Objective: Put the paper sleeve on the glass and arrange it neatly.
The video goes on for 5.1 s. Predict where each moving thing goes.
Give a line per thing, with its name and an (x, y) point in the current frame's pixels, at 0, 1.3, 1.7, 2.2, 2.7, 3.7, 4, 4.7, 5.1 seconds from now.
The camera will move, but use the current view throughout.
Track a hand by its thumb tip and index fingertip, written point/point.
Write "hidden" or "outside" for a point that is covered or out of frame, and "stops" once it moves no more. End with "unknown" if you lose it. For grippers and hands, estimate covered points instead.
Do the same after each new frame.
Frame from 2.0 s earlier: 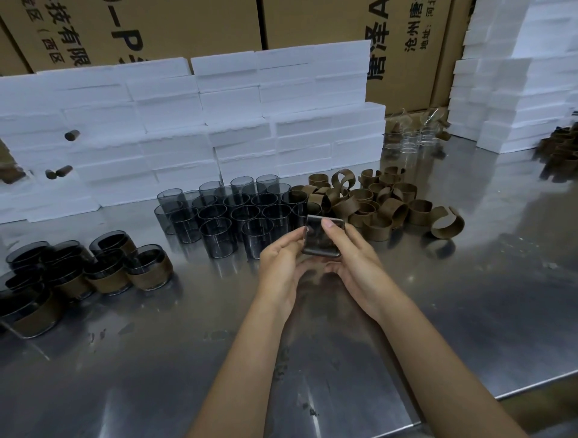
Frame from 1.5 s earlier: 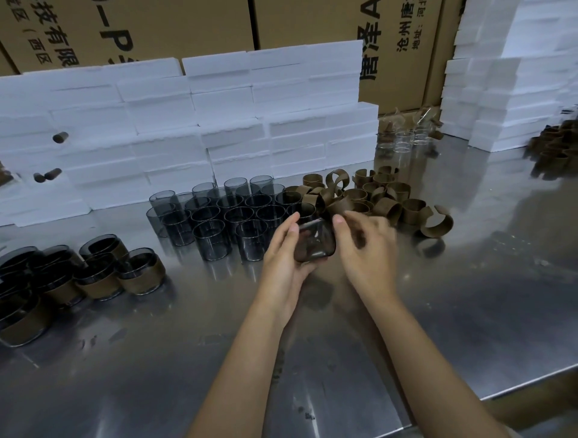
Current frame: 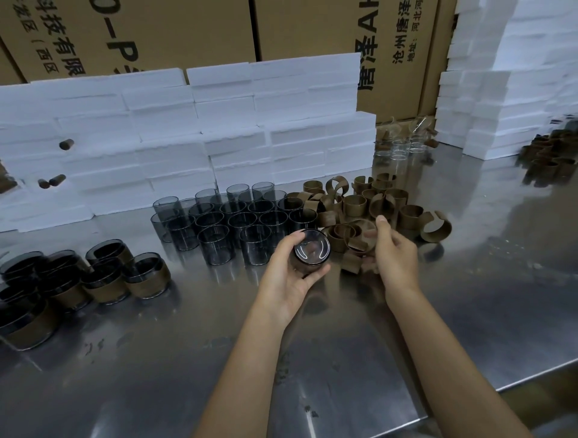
smoky gray glass cup: (310, 250) (301, 253) (305, 244) (309, 244) (313, 259) (317, 276) (322, 283) (340, 271) (305, 235)
brown paper sleeve: (364, 237) (355, 215) (309, 239) (313, 241) (313, 257) (318, 281) (322, 281) (340, 264) (305, 234)
left hand: (309, 235)/(311, 232) (313, 233)/(301, 235) (302, 217)/(316, 223) (319, 235)/(314, 229) (325, 254)/(320, 238) (298, 239)/(306, 256) (304, 237)/(301, 263) (358, 256)/(333, 248) (287, 226)/(313, 224)
right hand: (380, 215)/(362, 232) (346, 189)/(362, 226) (302, 258)/(303, 243) (317, 215)/(329, 197) (321, 218)/(301, 240) (316, 236)/(308, 245) (310, 237)/(308, 246) (359, 220)/(341, 244) (325, 233)/(304, 229)

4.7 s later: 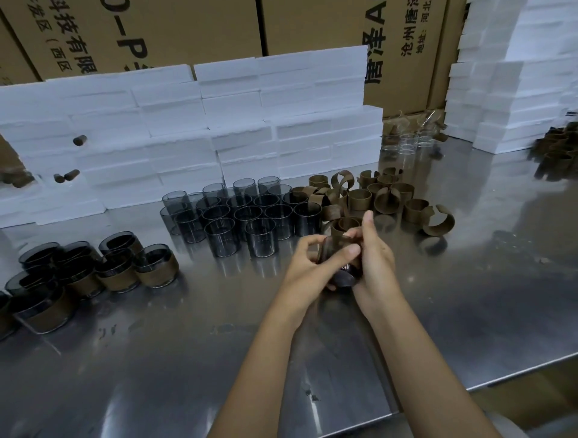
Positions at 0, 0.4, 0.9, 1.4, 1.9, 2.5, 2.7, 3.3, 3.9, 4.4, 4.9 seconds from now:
smoky gray glass cup: (341, 262) (308, 226) (294, 252) (198, 270) (179, 256) (166, 253) stops
smoky gray glass cup: (261, 237) (261, 237) (261, 237) (261, 237) (261, 237) (262, 240) (263, 239) (319, 245) stops
brown paper sleeve: (341, 256) (308, 225) (297, 255) (200, 278) (182, 262) (169, 258) stops
left hand: (360, 248)/(336, 241) (290, 218)/(316, 217) (295, 255)/(283, 229) (215, 270)/(182, 257) (192, 255)/(159, 245) (277, 247)/(262, 230) (280, 240)/(267, 241) (315, 229)/(325, 236) (291, 233)/(296, 239) (317, 228)/(327, 246) (309, 236)/(300, 234)
right hand: (362, 213)/(343, 236) (328, 225)/(308, 222) (316, 239)/(306, 236) (311, 246)/(305, 247) (317, 245)/(307, 246) (318, 242)/(306, 246) (319, 240)/(307, 243) (322, 223)/(300, 234) (335, 238)/(311, 240) (319, 227)/(299, 238) (333, 232)/(309, 235)

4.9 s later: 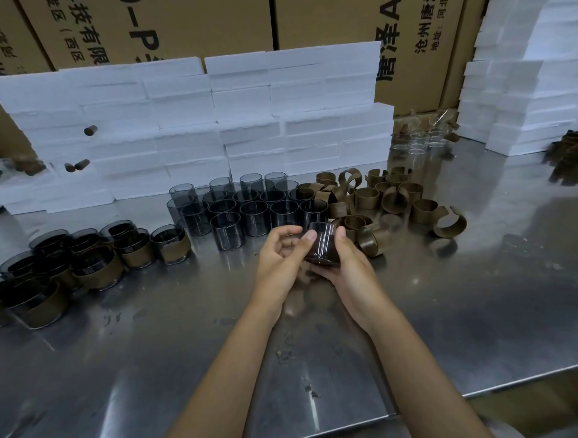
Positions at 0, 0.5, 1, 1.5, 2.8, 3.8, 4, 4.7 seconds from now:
smoky gray glass cup: (322, 244) (317, 239) (320, 240) (310, 235) (319, 237) (312, 238) (320, 236) (308, 242)
left hand: (315, 233)/(306, 230) (312, 222)/(316, 237) (307, 228)/(307, 230) (297, 217)/(310, 230) (310, 235)/(306, 221) (290, 246)/(298, 238) (297, 246)/(306, 238) (312, 234)/(305, 219)
right hand: (339, 229)/(314, 231) (313, 231)/(304, 230) (340, 224)/(313, 230) (318, 230)/(307, 230) (337, 230)/(314, 233) (321, 232)/(317, 224) (329, 230)/(324, 225) (313, 246)/(318, 226)

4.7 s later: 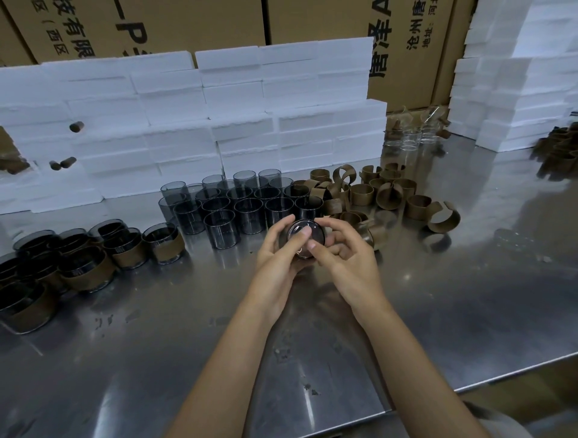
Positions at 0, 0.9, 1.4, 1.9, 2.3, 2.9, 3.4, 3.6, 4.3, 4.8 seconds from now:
smoky gray glass cup: (305, 239) (309, 246) (299, 242) (300, 245) (317, 241) (317, 261) (315, 272) (316, 272) (317, 229) (305, 228)
brown paper sleeve: (371, 237) (370, 239) (345, 231) (319, 242) (319, 243) (317, 268) (315, 273) (317, 272) (317, 228) (306, 228)
left hand: (309, 231)/(301, 216) (301, 224)/(314, 232) (294, 223)/(300, 226) (323, 235)/(308, 218) (320, 234)/(315, 218) (298, 219)/(313, 231) (301, 221)/(312, 247) (303, 220)/(307, 252) (297, 228)/(313, 228) (290, 216)/(312, 226)
right hand: (310, 243)/(314, 223) (354, 223)/(353, 225) (361, 232)/(349, 240) (328, 237)/(318, 225) (330, 216)/(304, 225) (338, 220)/(320, 237) (307, 224)/(310, 239) (309, 223)/(318, 243) (341, 227)/(314, 220) (303, 236)/(318, 207)

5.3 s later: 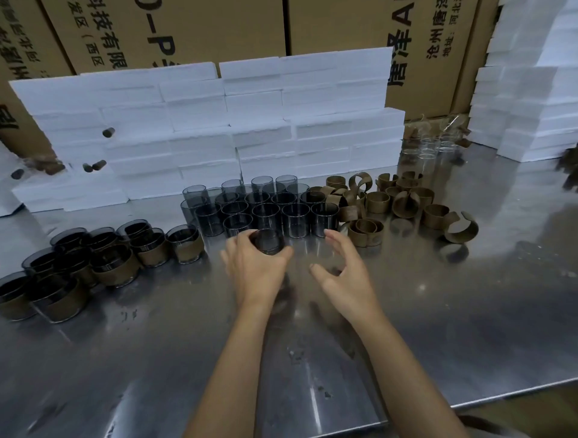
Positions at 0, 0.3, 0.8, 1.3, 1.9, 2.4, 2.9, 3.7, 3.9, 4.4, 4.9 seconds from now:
smoky gray glass cup: (266, 246) (202, 253) (172, 256) stops
smoky gray glass cup: (238, 227) (238, 227) (238, 227) (271, 240) (325, 248) (323, 249) (326, 253) (313, 246) (317, 246) (332, 246) (317, 242)
brown paper sleeve: (267, 254) (203, 259) (174, 263) stops
left hand: (289, 245)/(259, 231) (222, 249)/(179, 233) (225, 237)/(215, 220) (281, 230)/(251, 224) (317, 238)/(326, 234) (312, 223)/(326, 239) (311, 229)/(323, 240) (322, 237)/(302, 230) (299, 232)/(306, 232) (314, 230)/(326, 225) (320, 239)/(318, 234)
right hand: (311, 266)/(322, 229) (320, 262)/(327, 236) (323, 262)/(325, 242) (320, 241)/(323, 239) (343, 227)/(313, 237) (322, 236)/(325, 236) (351, 233)/(324, 241) (333, 236)/(316, 240) (328, 227)/(316, 236) (340, 228)/(329, 232) (380, 236)/(385, 221)

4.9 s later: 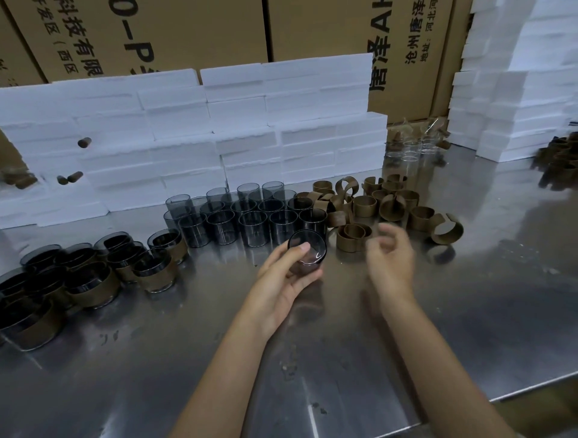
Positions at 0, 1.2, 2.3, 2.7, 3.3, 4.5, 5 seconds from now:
smoky gray glass cup: (306, 252) (307, 247) (305, 255) (312, 257) (308, 277) (326, 276) (300, 232)
brown paper sleeve: (353, 238) (317, 241) (307, 256) (313, 268) (308, 281) (328, 269) (300, 230)
left hand: (309, 247)/(307, 242) (285, 225)/(311, 233) (314, 243)/(305, 233) (314, 249)/(309, 241) (301, 238)/(309, 246) (330, 246)/(323, 253) (282, 232)/(303, 230)
right hand: (369, 241)/(373, 226) (312, 266)/(309, 213) (317, 227)/(297, 244) (330, 226)/(320, 252) (306, 245)/(301, 249) (326, 231)/(324, 246) (316, 239)/(295, 233)

